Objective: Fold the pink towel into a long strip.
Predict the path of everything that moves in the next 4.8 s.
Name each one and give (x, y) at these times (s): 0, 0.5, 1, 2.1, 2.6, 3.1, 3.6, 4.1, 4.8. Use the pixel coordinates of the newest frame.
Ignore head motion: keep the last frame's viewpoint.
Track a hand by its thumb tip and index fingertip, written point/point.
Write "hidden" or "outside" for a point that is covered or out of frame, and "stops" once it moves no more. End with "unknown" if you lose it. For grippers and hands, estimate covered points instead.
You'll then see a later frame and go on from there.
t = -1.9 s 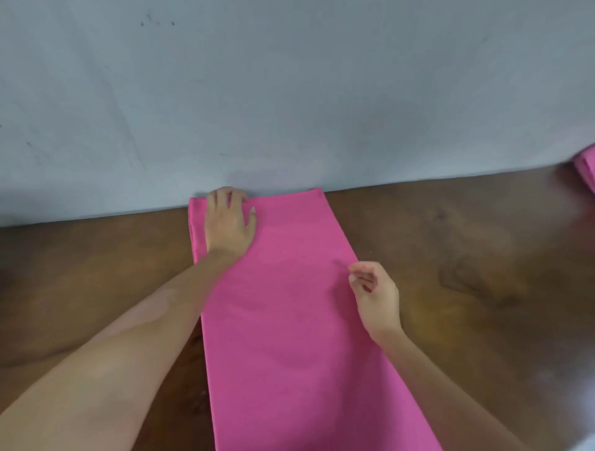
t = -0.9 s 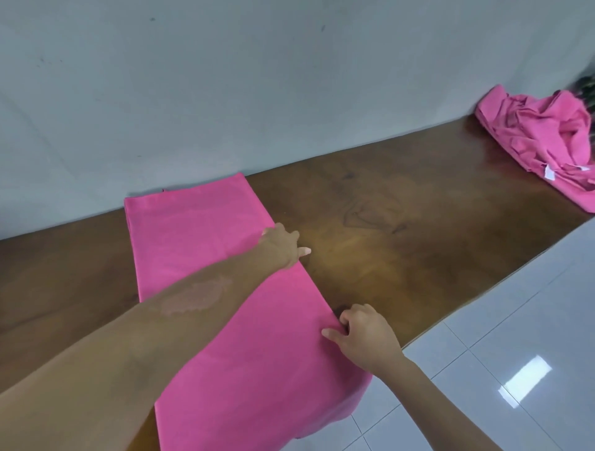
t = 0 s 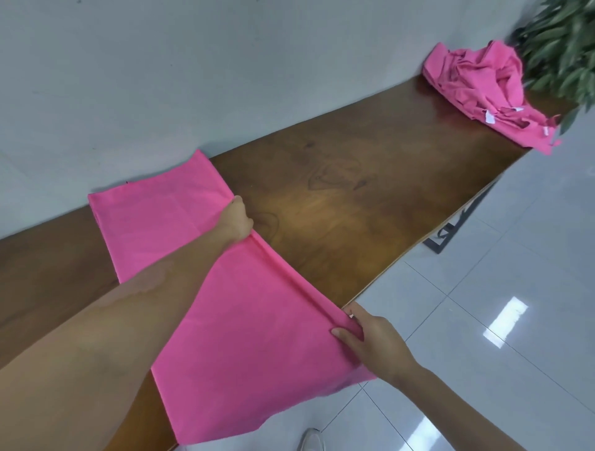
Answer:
pink towel with hanging loop: (232, 307) (201, 317) (174, 307) (195, 293) (194, 294) (192, 299) (186, 303) (197, 312) (197, 283)
left hand: (242, 220)/(238, 208) (199, 224)/(199, 193) (153, 284)/(144, 258) (241, 339)/(235, 300) (242, 338)/(235, 300) (241, 336)/(235, 300) (241, 337)/(235, 300) (185, 277)/(189, 268) (155, 191)/(152, 195)
right hand: (332, 329)/(342, 324) (343, 385)/(348, 383) outside (289, 385)/(290, 395) (315, 439)/(304, 435) (294, 430)/(288, 432) (316, 382)/(309, 384) (267, 292)/(257, 289) (230, 243)/(221, 241)

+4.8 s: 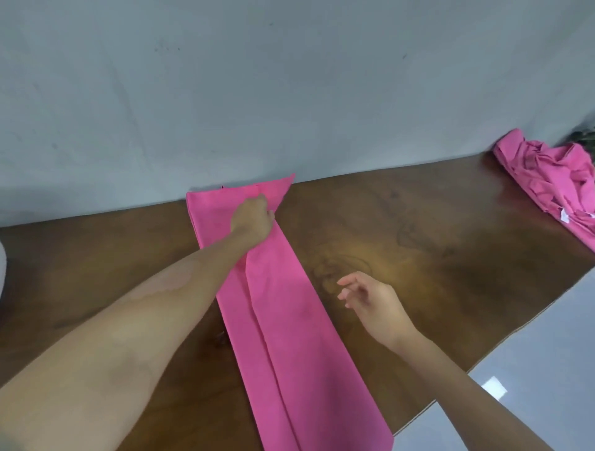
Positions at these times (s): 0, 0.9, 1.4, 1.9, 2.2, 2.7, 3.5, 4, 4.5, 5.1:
pink towel with hanging loop: (284, 316) (271, 308) (272, 299) (320, 323) (392, 351) outside hidden hidden hidden hidden
left hand: (265, 210)/(261, 214) (213, 202)/(198, 206) (230, 190)/(222, 192) (279, 208)/(299, 193) (382, 226)/(383, 221) (542, 321)/(508, 271) unknown
right hand: (349, 293)/(340, 288) (327, 274)/(316, 267) (342, 266)/(330, 262) (368, 202)/(356, 179) (400, 213)/(390, 183) (511, 271)/(508, 258) unknown

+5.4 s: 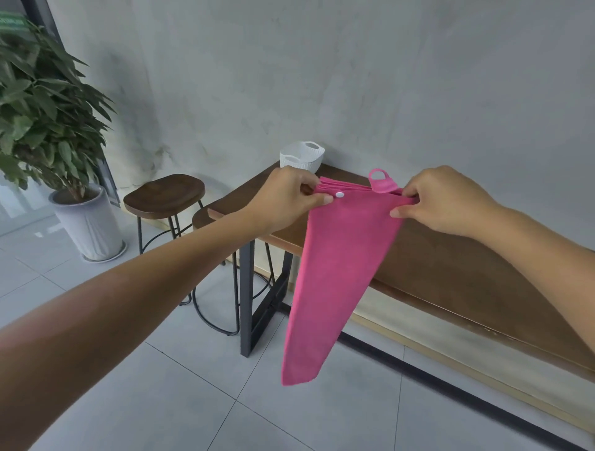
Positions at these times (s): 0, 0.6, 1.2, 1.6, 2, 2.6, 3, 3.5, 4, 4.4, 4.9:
pink towel with hanging loop: (335, 274) (343, 289) (392, 308) (425, 286) (423, 278) (416, 280) (410, 251) (408, 231) (402, 231) (404, 237) (405, 253)
left hand: (334, 196)/(306, 203) (352, 192)/(333, 198) (395, 228)/(395, 223) (415, 219)/(414, 220) (407, 240)/(412, 238) (404, 228)/(409, 228) (402, 205)/(406, 203) (403, 188)/(405, 183) (409, 192)/(416, 190) (418, 201)/(418, 201) (422, 240)/(429, 231)
right hand: (389, 213)/(410, 219) (417, 216)/(433, 219) (462, 252)/(467, 253) (479, 235)/(473, 229) (459, 251)/(453, 247) (445, 242)/(439, 238) (436, 215)/(431, 212) (432, 197)/(430, 195) (414, 207)/(418, 206) (411, 223)/(418, 223) (418, 261)/(428, 262)

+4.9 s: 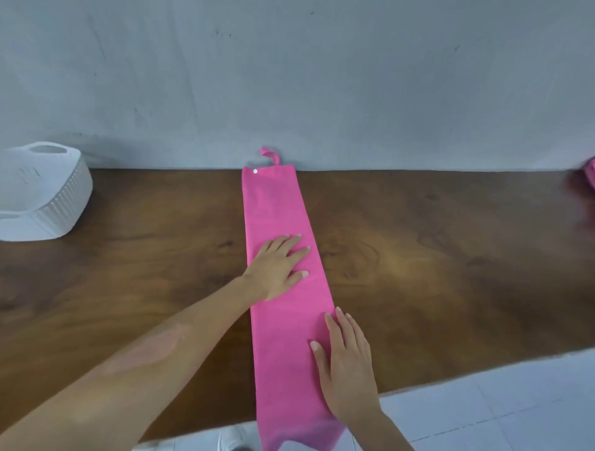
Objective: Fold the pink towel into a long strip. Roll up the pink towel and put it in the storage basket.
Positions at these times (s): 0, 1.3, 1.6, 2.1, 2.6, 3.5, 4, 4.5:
pink towel with hanging loop: (290, 312) (318, 354) (330, 312) (325, 252) (336, 251) (394, 266) (422, 281) (441, 289)
left hand: (305, 270)/(308, 246) (328, 313)/(322, 282) (349, 289)/(328, 260) (364, 249)/(338, 226) (363, 247)/(338, 223) (369, 263)/(339, 248) (443, 352)/(402, 340) (546, 384)/(523, 349)
right hand: (316, 339)/(326, 312) (395, 414)/(396, 422) (432, 342)/(445, 352) (452, 262)/(447, 254) (399, 281)/(397, 253) (473, 323)/(450, 274) (483, 337)/(460, 285) (487, 303)/(484, 300)

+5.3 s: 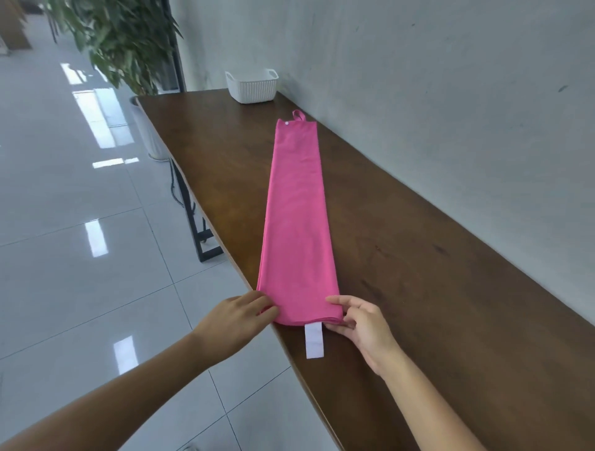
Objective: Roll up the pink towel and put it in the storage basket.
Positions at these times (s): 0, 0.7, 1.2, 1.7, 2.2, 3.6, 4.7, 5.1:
pink towel with hanging loop: (297, 223) (308, 233) (306, 236) (307, 233) (309, 235) (307, 240) (307, 243) (309, 254)
left hand: (258, 325)/(272, 315) (276, 317)/(276, 322) (280, 342)/(289, 335) (279, 336)/(289, 325) (284, 308)/(284, 313) (271, 334)/(279, 311) (288, 320)/(282, 305) (288, 313)/(274, 314)
right hand: (342, 315)/(326, 301) (340, 326)/(331, 311) (335, 340)/(329, 339) (338, 335)/(324, 326) (334, 315)/(340, 317) (339, 336)/(337, 315) (340, 330)/(341, 311) (347, 316)/(349, 318)

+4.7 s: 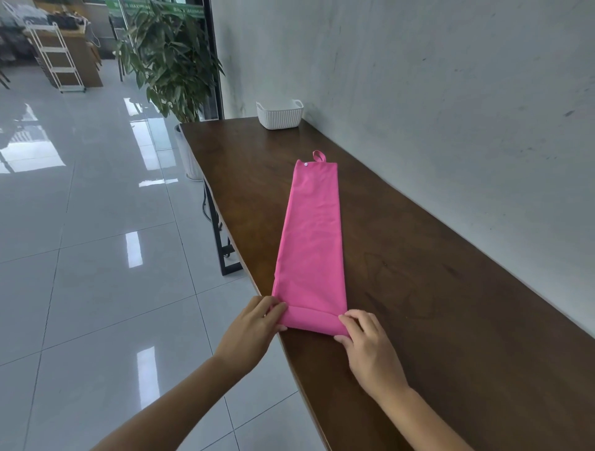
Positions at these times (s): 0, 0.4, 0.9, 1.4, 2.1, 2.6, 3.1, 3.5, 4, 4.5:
pink towel with hanging loop: (311, 251) (312, 261) (311, 260) (312, 257) (311, 253) (313, 261) (311, 263) (312, 260) (309, 284) (310, 269)
left hand: (287, 321)/(284, 308) (288, 314)/(277, 316) (288, 326)/(282, 313) (286, 309)/(278, 303) (289, 312)/(283, 289) (290, 309)/(283, 296) (286, 300)/(279, 293) (291, 294)/(282, 285) (288, 320)/(277, 317) (290, 293)/(280, 298)
right hand: (338, 338)/(341, 319) (344, 323)/(347, 326) (340, 333)/(347, 322) (339, 323)/(340, 313) (338, 292)/(345, 300) (340, 318)/(345, 304) (339, 299)/(350, 307) (341, 288)/(346, 295) (338, 352)/(342, 315) (338, 296)/(341, 292)

